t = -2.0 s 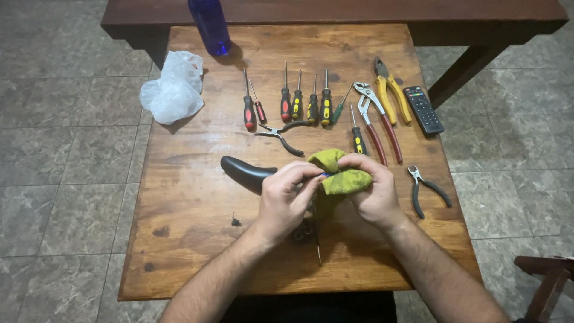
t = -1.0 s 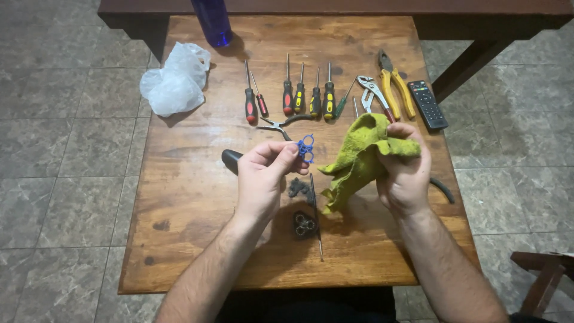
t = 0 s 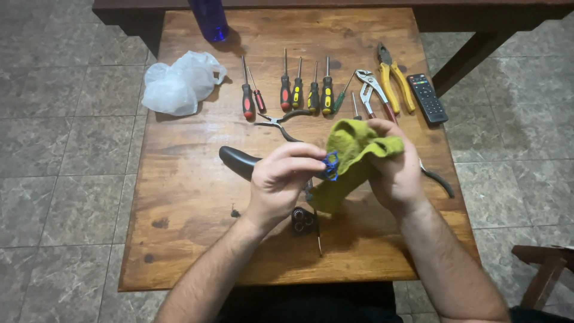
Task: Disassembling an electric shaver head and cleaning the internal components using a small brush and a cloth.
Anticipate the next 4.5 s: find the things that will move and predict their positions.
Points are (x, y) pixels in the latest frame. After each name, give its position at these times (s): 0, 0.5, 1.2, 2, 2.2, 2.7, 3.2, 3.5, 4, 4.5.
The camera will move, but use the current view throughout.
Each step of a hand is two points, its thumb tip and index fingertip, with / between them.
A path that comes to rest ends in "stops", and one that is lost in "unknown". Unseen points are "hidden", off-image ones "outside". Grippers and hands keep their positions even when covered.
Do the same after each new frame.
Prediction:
blue plastic retaining frame: (330, 166) (336, 166) (335, 171) (341, 162) (342, 161) (352, 153) (343, 154) hidden hidden hidden
yellow-green cloth: (352, 156) (347, 173) (333, 183) (343, 171) (344, 170) (353, 164) (350, 166) (350, 167) (357, 159) (357, 159)
white plastic bag: (181, 84) (181, 84) (181, 108) (187, 94) (190, 108) (218, 98) (241, 101) (250, 102) (244, 106) (220, 104)
left hand: (321, 165)/(326, 166) (275, 132)/(272, 107) (220, 107)/(189, 86) (199, 97)/(201, 97) (203, 92)/(189, 119) (232, 96)/(236, 76) (253, 113)/(268, 107) (267, 103)/(265, 99) (242, 115)/(254, 93) (232, 115)/(218, 98)
right hand: (360, 152)/(367, 123) (343, 168)/(354, 141) (344, 167)/(347, 149) (348, 162)/(358, 136) (348, 160)/(359, 137) (358, 151)/(370, 130) (351, 156)/(361, 130) (338, 160)/(332, 143) (312, 153)/(313, 121) (242, 117)/(244, 112)

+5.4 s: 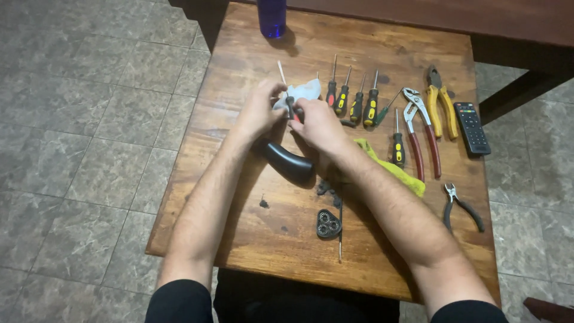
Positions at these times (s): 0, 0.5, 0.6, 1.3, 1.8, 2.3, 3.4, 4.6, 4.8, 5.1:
blue plastic retaining frame: hidden hidden hidden (355, 158) (363, 158) (372, 159) (375, 156) (372, 156) (382, 158) (375, 169)
yellow-green cloth: (393, 170) (393, 170) (393, 170) (392, 168) (397, 167) (401, 164) (383, 179) (383, 166) (382, 173) (388, 173)
left hand: (284, 110)/(286, 86) (288, 101)/(289, 89) (288, 100)/(289, 88) (341, 151)/(347, 145) (351, 165)/(357, 154) (364, 162)/(370, 154) (374, 161)/(374, 144) (365, 150)/(372, 138) (373, 158)/(384, 153) (372, 156)/(377, 144)
right hand: (293, 124)/(293, 111) (295, 123)/(302, 105) (314, 129)/(319, 109) (381, 158)/(383, 134) (396, 144)/(394, 131) (412, 138)/(407, 131) (386, 158)/(386, 141) (389, 157)/(395, 132) (370, 169)/(385, 142) (373, 178)/(388, 149)

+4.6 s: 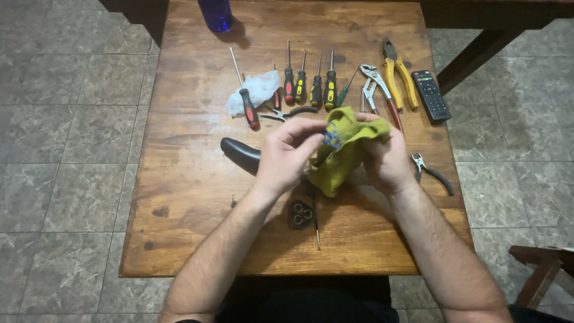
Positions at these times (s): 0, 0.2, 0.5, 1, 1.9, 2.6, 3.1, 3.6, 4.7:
blue plastic retaining frame: (332, 139) (342, 140) (337, 152) (340, 140) (344, 138) (183, 144) (196, 160) stops
yellow-green cloth: (345, 148) (345, 155) (351, 154) (349, 164) (343, 156) (345, 159) (347, 165) (355, 162) (366, 181)
left hand: (323, 135)/(327, 121) (331, 141)/(340, 135) (331, 140)/(333, 127) (339, 143)/(341, 132) (334, 142)/(335, 137) (187, 154)/(183, 157) (190, 168)/(193, 171) (244, 157)/(247, 151) (297, 229)/(301, 206)
right hand: (351, 137)/(353, 111) (335, 152)/(346, 123) (339, 161)/(349, 129) (346, 143)/(348, 139) (337, 157)/(339, 137) (356, 143)/(357, 130) (360, 155)/(355, 140) (375, 148)/(380, 118) (360, 185)/(354, 162)

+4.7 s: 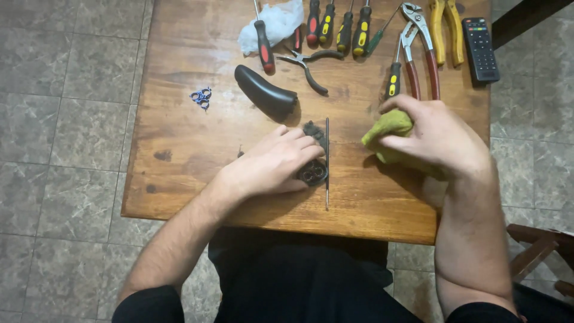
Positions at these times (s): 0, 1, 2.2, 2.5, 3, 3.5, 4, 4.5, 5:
yellow-green cloth: (395, 136) (436, 161) stops
black triangular shaver head: (312, 171) (328, 122) (336, 125) (336, 125) (337, 122) (338, 113) stops
left hand: (307, 182)/(315, 158) (324, 143)/(324, 90) (337, 142)/(330, 112) (338, 140)/(333, 110) (337, 138)/(329, 105) (336, 124)/(332, 110) (339, 120)/(336, 114) stops
right hand: (384, 142)/(379, 116) (349, 148)/(343, 135) (354, 120)/(347, 122) (355, 122)/(350, 123) (357, 122)/(351, 122) (349, 121)/(351, 115) (343, 123)/(347, 115) (354, 116)/(352, 111) (355, 116)/(355, 112)

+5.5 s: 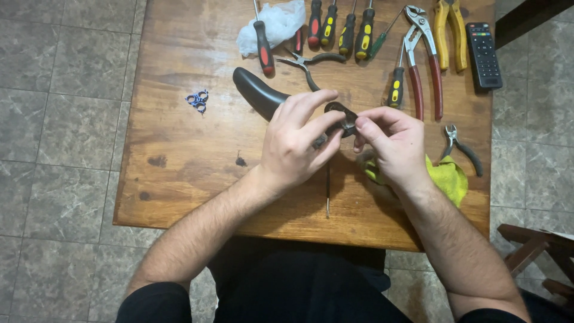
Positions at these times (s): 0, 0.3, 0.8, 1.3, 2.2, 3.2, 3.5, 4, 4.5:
black triangular shaver head: (343, 119) (344, 120) (354, 112) (354, 118) stops
thin black brush: (328, 183) (328, 183) (328, 183) (328, 183) (355, 155) (466, 81) (441, 93) (438, 91) (441, 99)
left hand: (342, 124)/(343, 114) (341, 128)/(342, 116) (327, 130)/(328, 109) (330, 134)/(323, 115) (324, 135)/(319, 121) (322, 138)/(324, 126) (322, 134)/(326, 126) (320, 129)/(324, 124) (320, 128)/(324, 123)
right hand: (362, 120)/(356, 118) (366, 117)/(358, 117) (370, 104)/(366, 107) (344, 144)/(354, 147) (343, 173)/(355, 182) (408, 138)/(425, 109) (398, 140)/(405, 133) (390, 160)/(395, 142) (383, 151)/(389, 144)

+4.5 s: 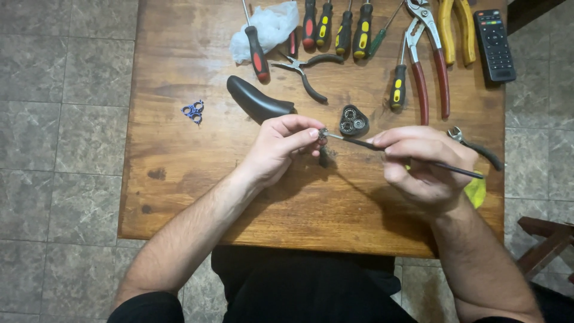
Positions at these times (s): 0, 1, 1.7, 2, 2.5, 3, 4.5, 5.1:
thin black brush: (405, 155) (402, 157) (400, 160) (403, 158) (401, 158) (419, 145) (402, 155) (395, 157)
left hand: (318, 133)/(322, 127) (317, 132)/(320, 126) (316, 131)/(321, 126) (317, 132)/(320, 125) (317, 131)/(321, 125) (317, 130)/(319, 123) (323, 143)/(312, 121) (325, 142)/(322, 123)
right hand: (382, 160)/(388, 151) (377, 166)/(384, 150) (376, 170)/(382, 155) (378, 164)/(382, 152) (375, 165)/(381, 153) (397, 141)/(402, 139) (373, 159)/(378, 148) (365, 148)/(370, 154)

